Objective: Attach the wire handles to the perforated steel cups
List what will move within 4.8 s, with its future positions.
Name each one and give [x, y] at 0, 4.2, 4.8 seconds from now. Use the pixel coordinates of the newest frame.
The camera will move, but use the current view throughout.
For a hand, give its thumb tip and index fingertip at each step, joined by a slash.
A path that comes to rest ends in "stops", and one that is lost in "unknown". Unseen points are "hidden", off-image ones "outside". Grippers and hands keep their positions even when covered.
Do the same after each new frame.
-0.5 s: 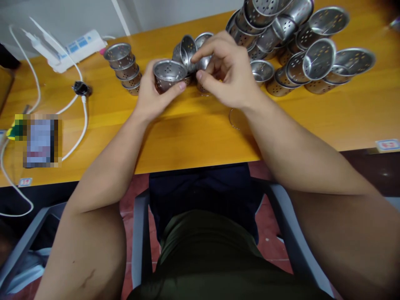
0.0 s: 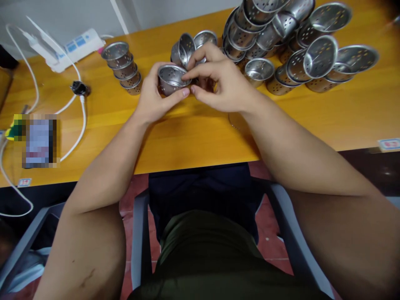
perforated steel cup: [117, 55] [170, 77] [175, 79]
perforated steel cup: [123, 66] [173, 101] [163, 90]
left hand: [194, 89]/[180, 71] [181, 105]/[173, 67] [179, 109]/[171, 66]
right hand: [188, 91]/[179, 87] [202, 122]/[201, 124] [199, 123]/[195, 122]

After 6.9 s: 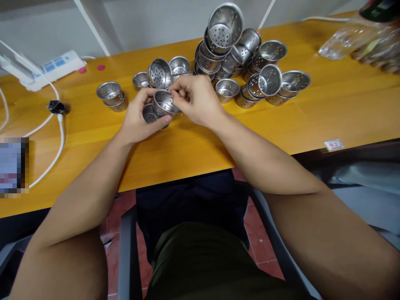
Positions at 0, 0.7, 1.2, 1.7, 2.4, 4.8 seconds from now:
perforated steel cup: [166, 103] [166, 107] [158, 104] [158, 103] [151, 95] [102, 91]
perforated steel cup: [151, 114] [157, 117] [164, 122] [161, 122] [156, 113] [154, 109]
left hand: [170, 132]/[160, 96] [183, 121]/[166, 101] [171, 110]/[161, 102] [174, 111]/[160, 97] [172, 100]/[154, 85] [168, 129]/[157, 92]
right hand: [167, 95]/[167, 96] [160, 95]/[164, 100] [166, 110]/[170, 107] [155, 108]/[170, 105] [155, 107]/[157, 98] [198, 123]/[196, 127]

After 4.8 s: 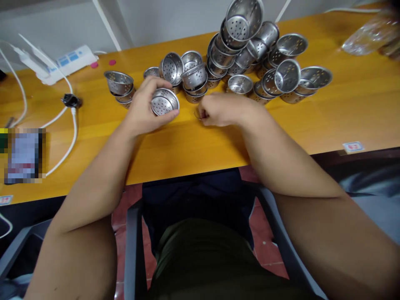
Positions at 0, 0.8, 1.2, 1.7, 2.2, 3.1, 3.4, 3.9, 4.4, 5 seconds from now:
perforated steel cup: [164, 103] [147, 87] [147, 86] [169, 101] [165, 98] [168, 96] stops
thin curved wire handle: hidden [178, 138] [173, 146] hidden hidden hidden [195, 112] [197, 111] hidden hidden
left hand: [177, 124]/[167, 86] [164, 108]/[135, 63] [164, 106]/[135, 63] [182, 125]/[170, 88] [180, 115]/[164, 80] [177, 124]/[164, 82] [175, 118]/[165, 82] [175, 128]/[169, 83] [175, 121]/[168, 85] [174, 118]/[162, 81]
right hand: [206, 119]/[204, 124] [187, 129]/[183, 127] [178, 144]/[174, 146] unknown

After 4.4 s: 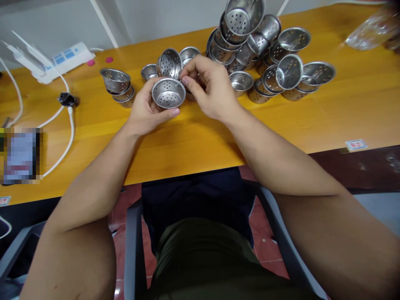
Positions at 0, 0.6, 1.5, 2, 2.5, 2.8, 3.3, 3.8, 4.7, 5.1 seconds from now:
perforated steel cup: [169, 93] [169, 93] [172, 95] [176, 99] [175, 100] [171, 102] [174, 101] [176, 106] [167, 102] [167, 97]
left hand: [174, 120]/[167, 83] [173, 116]/[160, 79] [169, 124]/[165, 83] [169, 129]/[170, 90] [168, 133]/[170, 88] [172, 135]/[170, 89] [174, 127]/[171, 90] [191, 129]/[176, 94] [177, 125]/[169, 92] [177, 118]/[167, 85]
right hand: [171, 77]/[184, 84] [172, 85]/[178, 90] [168, 85]/[181, 89] [170, 88]/[184, 91] [173, 90]/[185, 94] [167, 91]/[180, 93] [167, 90]/[179, 92] [175, 96]/[174, 96] [164, 105]/[178, 102] [164, 100]/[172, 91]

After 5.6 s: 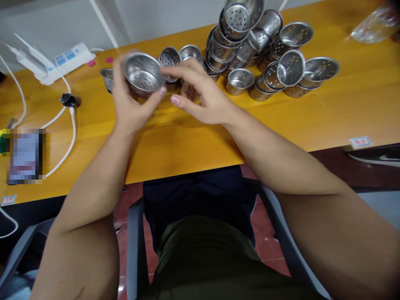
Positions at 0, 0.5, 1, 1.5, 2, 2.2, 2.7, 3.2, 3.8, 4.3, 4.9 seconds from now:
perforated steel cup: [107, 78] [107, 78] [107, 78] [107, 78] [87, 64] [95, 77] [105, 80] stops
perforated steel cup: [143, 74] [89, 79] [105, 84] [111, 89] stops
perforated steel cup: [125, 90] [125, 90] [125, 90] [125, 90] [125, 90] [125, 90] [125, 90] [117, 71] [158, 94] [167, 98] [145, 77]
perforated steel cup: [131, 100] [131, 100] [131, 100] [131, 100] [131, 100] [131, 100] [131, 100] [120, 88] [163, 107] [181, 104] [176, 114]
left hand: [183, 114]/[160, 62] [143, 114]/[120, 81] [128, 90]/[103, 90] [133, 89]/[109, 66] [172, 114]/[145, 72] [126, 90]/[99, 73] [104, 86]/[90, 59] [141, 94]/[117, 65] [169, 117]/[161, 87] [175, 121]/[171, 93] [155, 95]/[144, 70]
right hand: [163, 100]/[161, 79] [166, 102]/[168, 96] [169, 102]/[169, 100] [169, 103]/[170, 101] [169, 104]/[170, 101] [169, 104]/[169, 102] [169, 105]/[169, 102] [168, 106]/[170, 105] [173, 120]/[174, 118] [168, 124]/[167, 97] [175, 131]/[169, 109]

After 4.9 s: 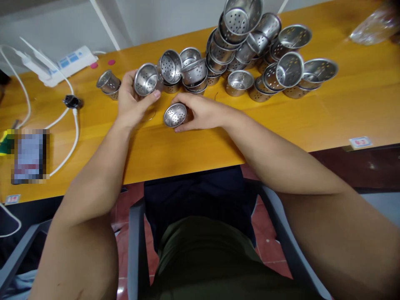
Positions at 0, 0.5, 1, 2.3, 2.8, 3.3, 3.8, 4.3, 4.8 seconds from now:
perforated steel cup: [148, 80] [151, 83] [155, 87] [156, 86] [157, 88] [158, 87] [171, 96] stops
thin curved wire handle: hidden hidden hidden [206, 110] [188, 100] [188, 67] [181, 82] hidden hidden
left hand: [156, 97]/[145, 73] [168, 100]/[148, 66] [169, 104]/[153, 74] [166, 104]/[153, 75] [166, 109]/[154, 78] [168, 108]/[155, 76] [181, 115]/[169, 84] [184, 111]/[170, 84] [184, 115]/[170, 84]
right hand: [175, 132]/[170, 110] [201, 109]/[213, 105] unknown

